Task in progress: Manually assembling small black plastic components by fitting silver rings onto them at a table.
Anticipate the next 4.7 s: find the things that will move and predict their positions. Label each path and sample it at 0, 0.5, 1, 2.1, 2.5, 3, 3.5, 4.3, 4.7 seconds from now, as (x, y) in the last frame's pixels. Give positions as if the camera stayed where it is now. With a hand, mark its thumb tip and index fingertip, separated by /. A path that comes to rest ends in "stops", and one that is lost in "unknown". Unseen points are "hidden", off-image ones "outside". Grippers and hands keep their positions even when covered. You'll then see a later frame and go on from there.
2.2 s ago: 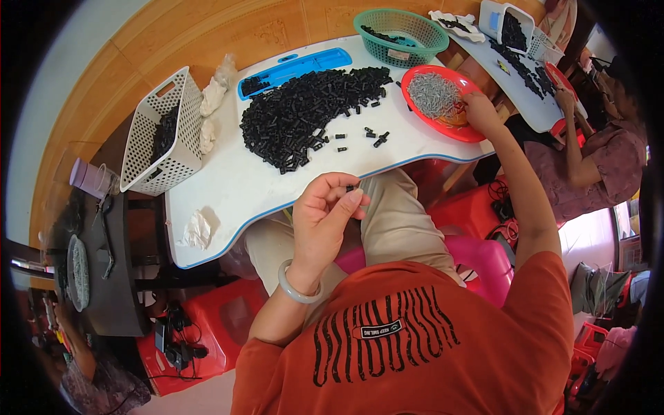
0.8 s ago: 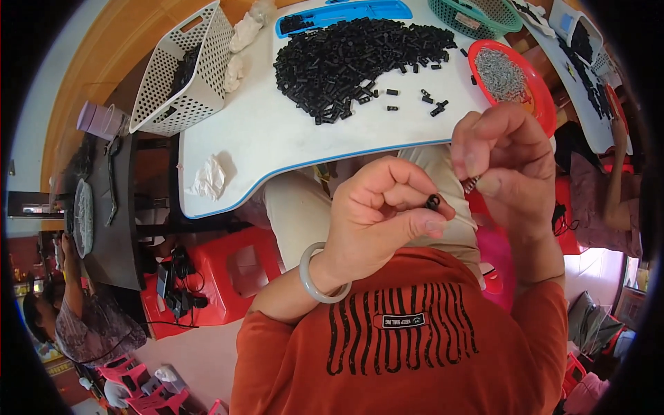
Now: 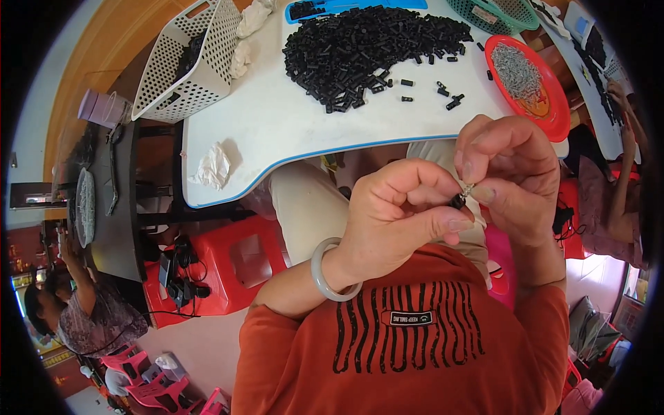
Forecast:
black plastic sleeve: (458, 200) (459, 207) (448, 194) (443, 189) (452, 201) (450, 199) (450, 199) (457, 198) (458, 196)
black plastic plunger: (458, 99) (458, 99) (458, 99) (465, 149) (466, 186) (462, 191) (458, 195) (466, 191) (473, 192)
left hand: (452, 227)/(453, 192) (457, 235)/(457, 199) (454, 214)/(452, 194) (452, 211)/(440, 192) (457, 227)/(444, 207) (456, 224)/(442, 206) (458, 222)/(441, 203) (457, 219)/(453, 198) (450, 217)/(453, 193)
right hand: (479, 191)/(480, 145) (483, 201)/(480, 178) (495, 91)/(489, 80) (473, 154)/(458, 138) (474, 196)/(467, 170) (469, 205)/(464, 184) (473, 205)/(462, 192) (475, 205)/(467, 188) (508, 172)/(465, 174)

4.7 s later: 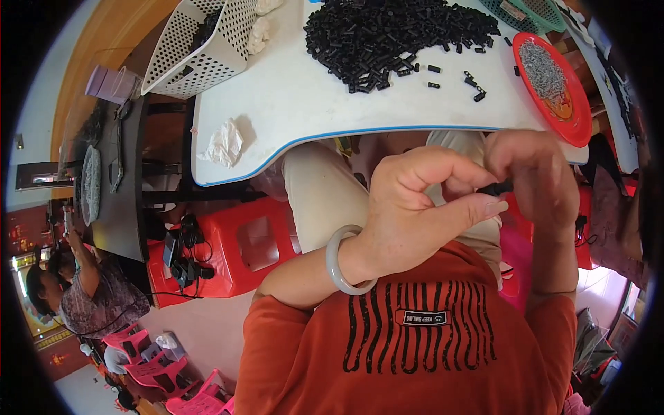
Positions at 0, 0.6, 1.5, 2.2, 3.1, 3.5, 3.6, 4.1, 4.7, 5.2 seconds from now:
black plastic sleeve: (470, 82) (470, 82) (470, 82) (470, 82) (439, 105) (450, 126) (457, 137) (456, 140) (450, 146) (448, 142)
left hand: (478, 212)/(483, 186) (477, 204)/(481, 196) (402, 101)/(398, 99) (402, 100)/(396, 93) (436, 129)/(426, 101) (451, 148)/(446, 122) (454, 155)/(449, 130) (455, 157)/(460, 138) (449, 157)/(448, 146) (447, 154)/(446, 141)
right hand: (544, 170)/(497, 167) (482, 199)/(481, 209) outside/(271, 6) (463, 53)/(467, 53) (450, 115)/(449, 100) (464, 143)/(468, 122) (472, 151)/(479, 131) (486, 121)/(478, 111) (568, 109)/(569, 102) (572, 103)/(570, 95)

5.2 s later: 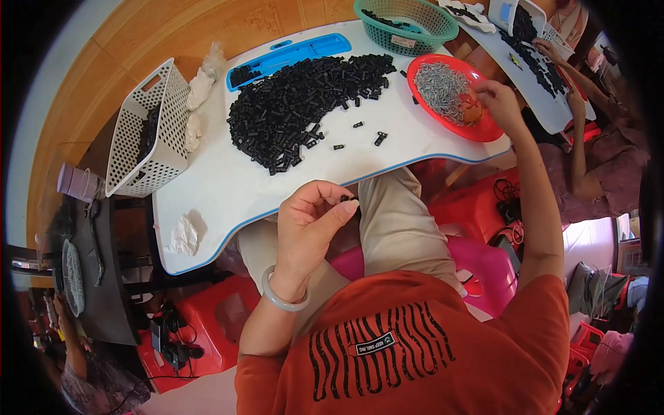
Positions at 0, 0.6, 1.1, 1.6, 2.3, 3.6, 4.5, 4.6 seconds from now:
black plastic sleeve: (344, 199) (351, 200) (356, 202) (361, 208) (375, 222) (385, 232) (369, 217) (371, 217)
small silver spring: hidden hidden hidden (438, 124) (364, 228) hidden hidden hidden
black plastic plunger: (358, 124) (358, 124) (358, 124) (358, 124) (358, 124) (355, 121) (351, 213) (352, 215)
left hand: (352, 207)/(348, 196) (358, 208)/(355, 198) (363, 213)/(359, 202) (369, 222)/(362, 206) (374, 246)/(363, 223) (373, 257)/(364, 228) (365, 243)/(353, 217) (367, 243)/(355, 217)
right hand: (480, 100)/(476, 93) (475, 130)/(473, 124) (471, 125)/(472, 122) (442, 128)/(438, 122) (382, 231)/(369, 225) (365, 120)/(358, 115) (382, 206)/(370, 185) (383, 212)/(371, 190)

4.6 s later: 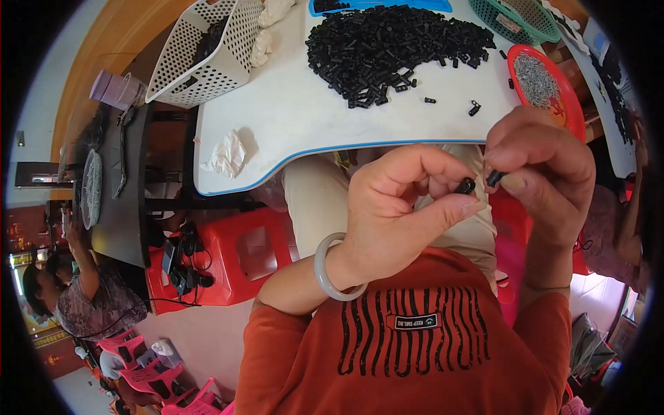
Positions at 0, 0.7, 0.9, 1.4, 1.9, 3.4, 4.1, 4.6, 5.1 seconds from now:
black plastic sleeve: (466, 186) (474, 197) (469, 193) (460, 190) (463, 179) hidden hidden hidden hidden
black plastic plunger: (495, 177) (480, 193) (474, 188) (473, 179) (473, 171) hidden hidden hidden hidden
black plastic sleeve: (430, 101) (430, 101) (430, 101) (430, 101) (430, 101) (430, 101) (430, 101) (432, 102) (392, 108)
left hand: (467, 214)/(464, 181) (479, 219)/(473, 193) (474, 213)/(468, 195) (462, 208)/(461, 186) (465, 202)/(461, 176) (365, 105)/(361, 105) (367, 99)/(364, 100) (373, 104)/(368, 103) (393, 116)/(389, 115)
right hand: (513, 186)/(505, 157) (503, 209)/(487, 182) (495, 202)/(479, 179) (476, 201)/(463, 182) (505, 169)/(481, 159) (282, 22)/(309, 49) (431, 76)/(434, 72) (440, 108)/(438, 102) (396, 121)/(396, 116)

